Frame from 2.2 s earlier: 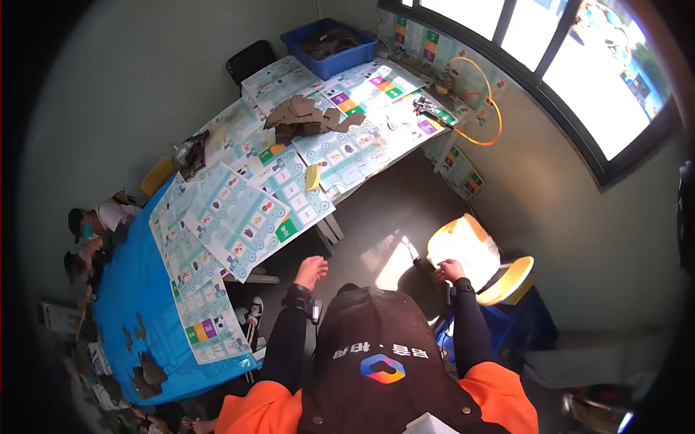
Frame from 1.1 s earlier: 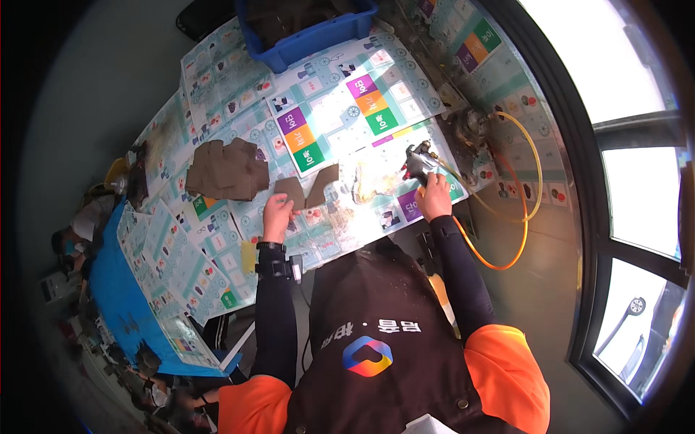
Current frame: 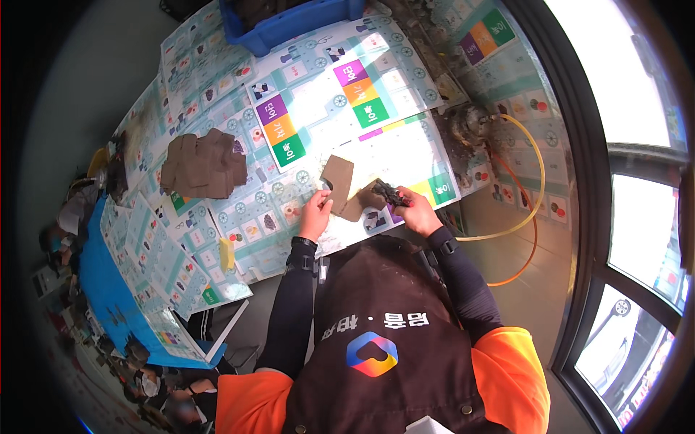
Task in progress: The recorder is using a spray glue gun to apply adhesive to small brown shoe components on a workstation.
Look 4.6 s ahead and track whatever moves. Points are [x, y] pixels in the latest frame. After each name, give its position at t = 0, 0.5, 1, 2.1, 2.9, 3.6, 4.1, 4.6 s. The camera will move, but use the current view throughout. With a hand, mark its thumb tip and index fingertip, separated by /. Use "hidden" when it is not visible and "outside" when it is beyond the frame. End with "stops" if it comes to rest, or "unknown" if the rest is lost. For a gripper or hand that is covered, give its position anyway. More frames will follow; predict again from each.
spray glue gun: [389, 195] [377, 185] [371, 173] [372, 193] [373, 200] [366, 214] [377, 207] [388, 202]
right hand: [398, 212]/[395, 201] [382, 201]/[381, 187] [377, 187]/[377, 181] [377, 205]/[376, 198] [378, 214]/[375, 204] [376, 229]/[373, 221] [384, 222]/[381, 207] [394, 217]/[393, 204]

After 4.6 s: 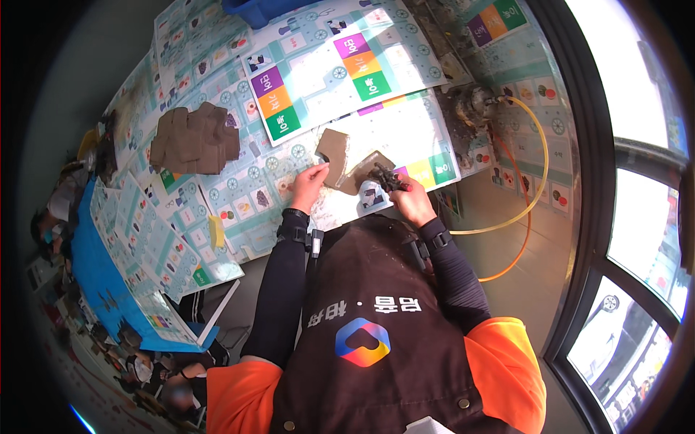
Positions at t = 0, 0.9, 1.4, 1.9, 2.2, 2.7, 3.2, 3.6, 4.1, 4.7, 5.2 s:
spray glue gun: [388, 179] [430, 148] [424, 147] [428, 141] [423, 153] [428, 153] [425, 158] [421, 162] [428, 164] [414, 168] [380, 156]
brown V-shaped shoe piece: [344, 181] [374, 182] [101, 314] hidden hidden hidden hidden hidden hidden hidden hidden
brown V-shaped shoe piece: hidden hidden hidden hidden hidden [155, 149] [142, 159] [270, 225] [354, 178] [347, 179] [346, 178]
left hand: [327, 168]/[328, 163] [365, 191]/[359, 192] [149, 298]/[157, 290] [262, 266]/[267, 263] [237, 249]/[234, 253] [181, 129]/[171, 100] [151, 137]/[149, 128] [272, 205]/[267, 183] [350, 166]/[343, 158] [338, 171]/[331, 165] [332, 166]/[327, 161]
right hand: [394, 195]/[393, 181] [442, 149]/[445, 138] [434, 151]/[433, 138] [428, 148]/[428, 138] [430, 165]/[428, 156] [434, 169]/[432, 154] [435, 179]/[433, 162] [428, 177]/[427, 163] [434, 182]/[433, 166] [423, 184]/[421, 169] [388, 172]/[387, 163]

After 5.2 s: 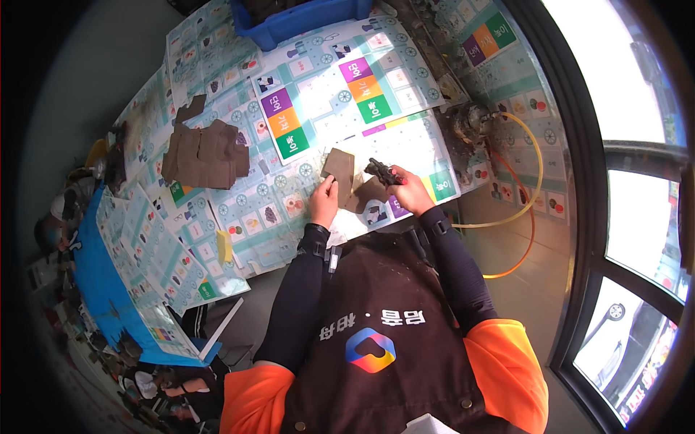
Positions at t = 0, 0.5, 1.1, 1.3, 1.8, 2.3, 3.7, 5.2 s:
spray glue gun: [383, 174] [376, 174] [379, 168] [378, 184] [377, 198] [376, 204] [388, 200] [425, 172]
brown V-shaped shoe piece: [351, 195] [352, 196] [351, 197] [350, 198] [350, 198] [349, 199] [348, 199] [225, 279]
left hand: [337, 184]/[333, 179] [336, 183]/[332, 176] [336, 184]/[333, 178] [336, 185]/[335, 178] [337, 184]/[335, 178] [337, 184]/[335, 178] [336, 185]/[336, 179] [206, 316]/[207, 313]
right hand: [391, 188]/[390, 180] [383, 186]/[381, 177] [386, 182]/[385, 173] [387, 196]/[383, 186] [387, 211]/[383, 198] [385, 219]/[386, 208] [398, 215]/[397, 204] [423, 189]/[439, 173]

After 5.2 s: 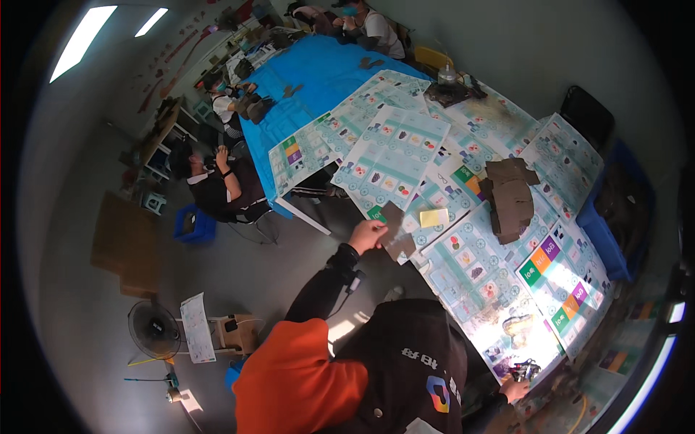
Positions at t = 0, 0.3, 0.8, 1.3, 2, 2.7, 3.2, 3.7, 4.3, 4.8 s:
spray glue gun: [523, 372] [520, 373] [522, 372] [522, 372] [527, 370] [526, 369] [526, 379] [531, 382] [531, 349] [533, 340]
brown V-shaped shoe piece: [394, 232] [298, 145] [279, 152] [279, 152] [279, 152] hidden hidden hidden hidden hidden
brown V-shaped shoe piece: hidden hidden hidden hidden [512, 174] [496, 253] [489, 293] [512, 337] [506, 331] [507, 330]
left hand: [390, 230]/[389, 229] [284, 145]/[287, 146] [371, 257]/[368, 262] [475, 208]/[470, 201] [516, 192]/[528, 183] [492, 246]/[499, 240] [499, 288]/[494, 281] [522, 328]/[520, 323] [514, 322]/[512, 316] [512, 319]/[511, 316]
right hand: [514, 376]/[529, 381] [499, 372]/[504, 376] [464, 379]/[466, 379] [474, 395]/[476, 394] [510, 384]/[515, 381] [513, 376]/[532, 374] [520, 389]/[525, 383] [526, 389]/[530, 384] [527, 358]/[530, 354] [534, 347]/[533, 346]

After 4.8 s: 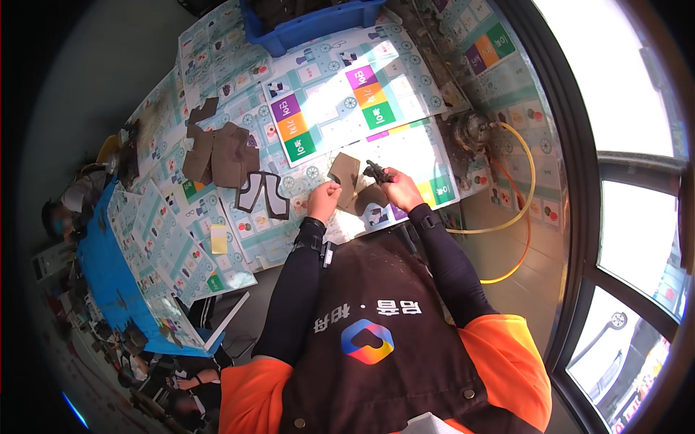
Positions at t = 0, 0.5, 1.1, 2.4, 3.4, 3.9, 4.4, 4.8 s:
spray glue gun: [377, 174] [379, 174] [381, 179] [377, 205] [394, 199] [401, 196] [382, 207] [373, 213]
right hand: [383, 182]/[384, 177] [383, 184]/[385, 180] [386, 188]/[387, 185] [383, 219]/[382, 213] [397, 214]/[397, 201] [405, 211]/[405, 202] [389, 218]/[387, 208] [382, 225]/[379, 220]

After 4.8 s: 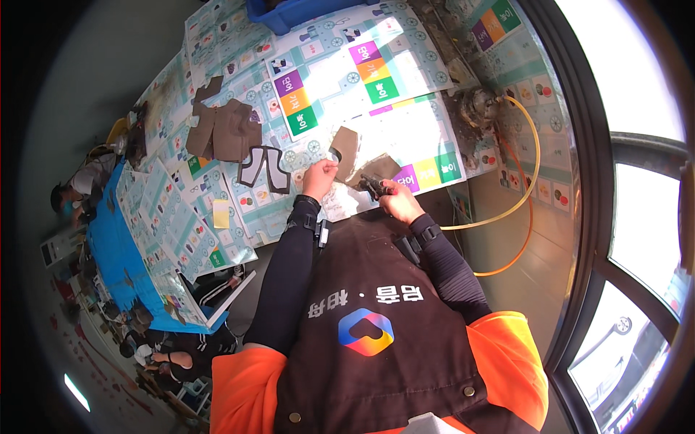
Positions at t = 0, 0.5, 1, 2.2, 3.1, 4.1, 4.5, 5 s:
spray glue gun: [372, 188] [440, 143] [443, 141] [436, 158] [437, 151] stops
brown V-shaped shoe piece: [352, 178] [311, 208] [259, 306] [114, 302] hidden hidden hidden hidden
left hand: [337, 169]/[336, 166] [346, 166]/[344, 165] [323, 201]/[324, 198] [276, 249]/[281, 246] [257, 78]/[249, 73] outside outside outside
right hand: [381, 199]/[379, 194] [436, 159]/[439, 143] [446, 159]/[450, 146] [431, 205]/[430, 192] [447, 187]/[446, 177] [450, 244]/[451, 239] [449, 232]/[452, 227] [452, 228]/[454, 222]

